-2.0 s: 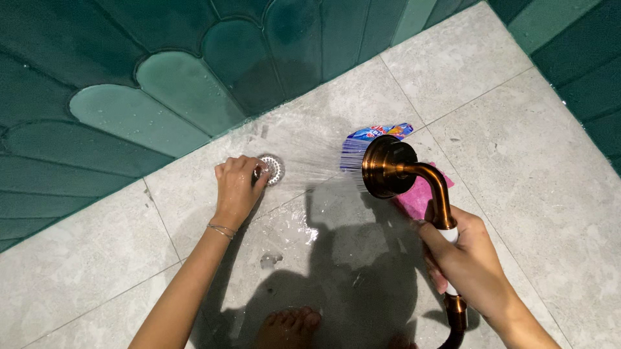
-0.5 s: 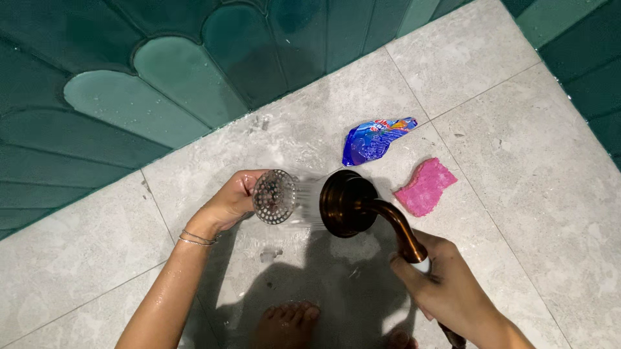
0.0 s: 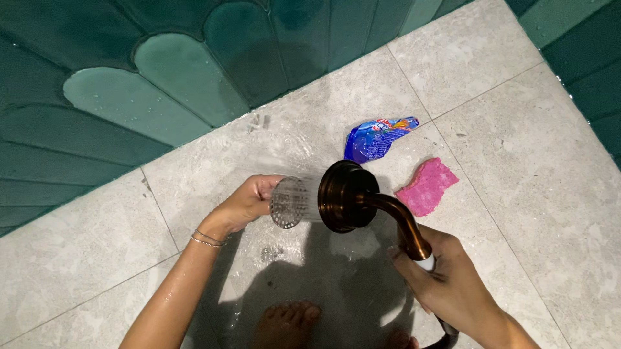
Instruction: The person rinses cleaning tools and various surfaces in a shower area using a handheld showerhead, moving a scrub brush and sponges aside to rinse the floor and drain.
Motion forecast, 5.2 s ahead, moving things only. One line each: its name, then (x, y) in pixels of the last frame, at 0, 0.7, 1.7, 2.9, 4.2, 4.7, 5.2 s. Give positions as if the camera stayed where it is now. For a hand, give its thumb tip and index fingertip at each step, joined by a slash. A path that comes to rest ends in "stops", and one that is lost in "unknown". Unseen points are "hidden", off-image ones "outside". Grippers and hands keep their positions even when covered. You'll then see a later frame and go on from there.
copper handheld showerhead: (363, 199) (327, 147) (153, 184) (193, 187) (284, 147) (222, 240) (242, 237)
round metal drain strainer: (289, 203) (267, 156) (33, 312) outside outside stops
left hand: (288, 209)/(300, 187) (267, 156)/(266, 160) (43, 313)/(25, 321) outside (47, 323)/outside outside (38, 346)/outside
right hand: (390, 253)/(395, 255) (343, 208)/(351, 205) (196, 223)/(209, 221) (229, 229)/(235, 224) (313, 198)/(318, 193) (265, 260)/(265, 246) (284, 255)/(280, 239)

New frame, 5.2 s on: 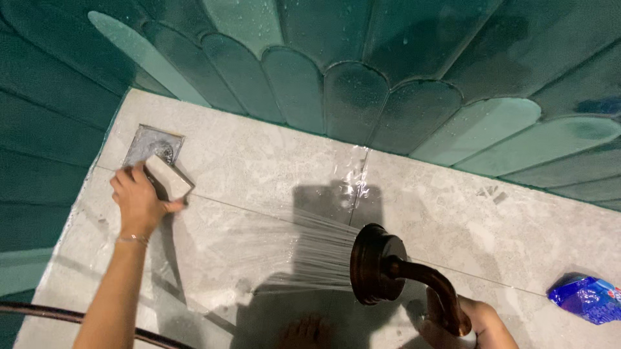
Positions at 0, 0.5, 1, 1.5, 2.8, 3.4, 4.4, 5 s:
copper handheld showerhead: (395, 268) (392, 270) (382, 263) (496, 277) hidden hidden hidden hidden
square tile drain cover: (167, 178) (162, 146) (163, 147) (143, 155) stops
left hand: (185, 207)/(136, 164) (170, 176)/(140, 131) (177, 177)/(146, 128) (440, 247)/(463, 235) outside unknown
right hand: (432, 321)/(436, 303) (446, 317)/(437, 306) (416, 315)/(413, 303) (499, 348)/(500, 336) unknown

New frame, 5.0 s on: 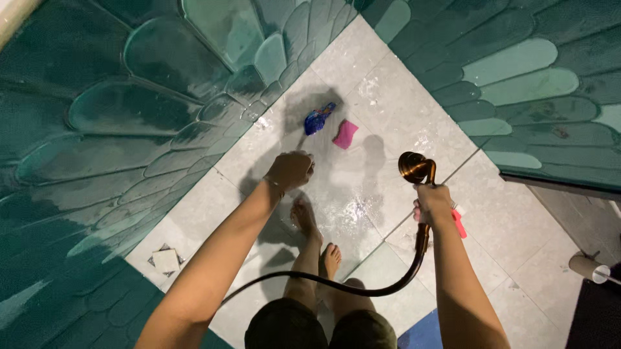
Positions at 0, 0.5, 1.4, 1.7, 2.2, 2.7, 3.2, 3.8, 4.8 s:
copper handheld showerhead: (421, 168) (419, 186) (342, 156) (284, 188) (168, 325) outside outside outside outside
left hand: (310, 169)/(307, 167) (324, 170)/(320, 168) (274, 176)/(270, 178) (264, 198)/(267, 194) (196, 305)/(198, 288) outside outside outside outside
right hand: (417, 185)/(419, 194) (415, 202)/(421, 208) (355, 178)/(359, 184) (307, 203)/(315, 200) (201, 327)/(214, 310) outside outside outside outside

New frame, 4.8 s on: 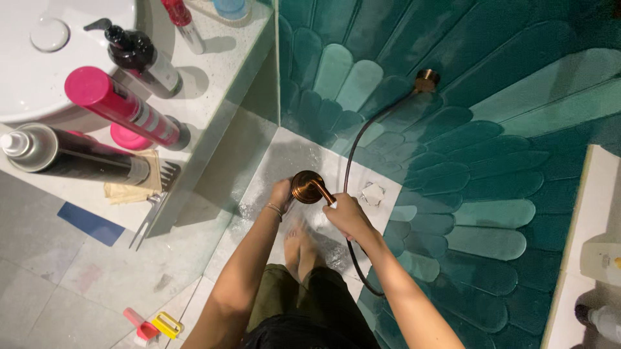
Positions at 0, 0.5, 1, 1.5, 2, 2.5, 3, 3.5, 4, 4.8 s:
copper handheld showerhead: (312, 187) (300, 195) (296, 177) (268, 213) (245, 272) (232, 274) (196, 270) outside hidden hidden
left hand: (293, 177)/(301, 176) (292, 180)/(298, 178) (256, 167)/(267, 157) (220, 192)/(237, 191) (223, 251)/(234, 244) (200, 251)/(214, 233) (158, 164)/(168, 152) outside unknown
right hand: (325, 207)/(326, 202) (318, 217)/(319, 215) (312, 210)/(318, 208) (295, 237)/(298, 230) (277, 286)/(273, 274) (265, 300)/(263, 289) (246, 307)/(251, 296) outside/(70, 342) unknown

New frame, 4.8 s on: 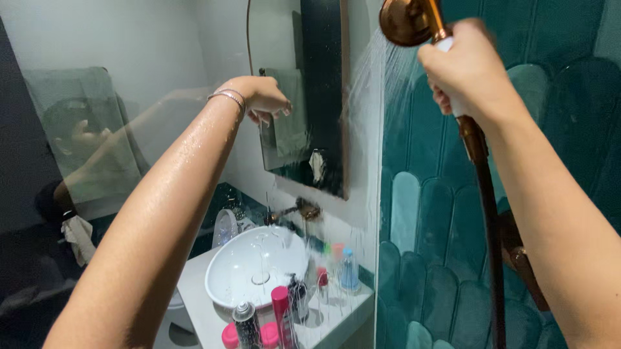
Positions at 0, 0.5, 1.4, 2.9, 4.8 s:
copper handheld showerhead: (417, 17) outside (140, 60) (73, 318) outside
left hand: (289, 109)/(279, 116) (264, 87)/(263, 86) (122, 135)/(126, 143) outside (266, 1)/outside
right hand: (421, 53)/(428, 67) (376, 3)/(390, 24) (180, 95)/(176, 98) (124, 340)/(127, 333) outside/(411, 13)

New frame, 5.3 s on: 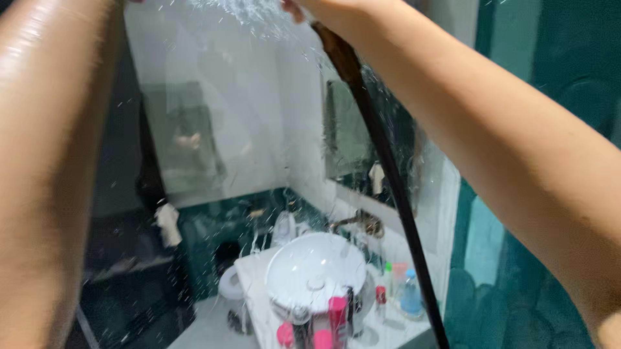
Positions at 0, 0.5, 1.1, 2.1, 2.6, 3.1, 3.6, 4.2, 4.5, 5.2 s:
copper handheld showerhead: (315, 21) (304, 245) outside outside outside outside outside outside outside outside
right hand: outside/(335, 13) (163, 157)/(172, 151) outside outside (442, 325)/(434, 334) outside (430, 346)/outside outside (428, 332)/(418, 340) outside

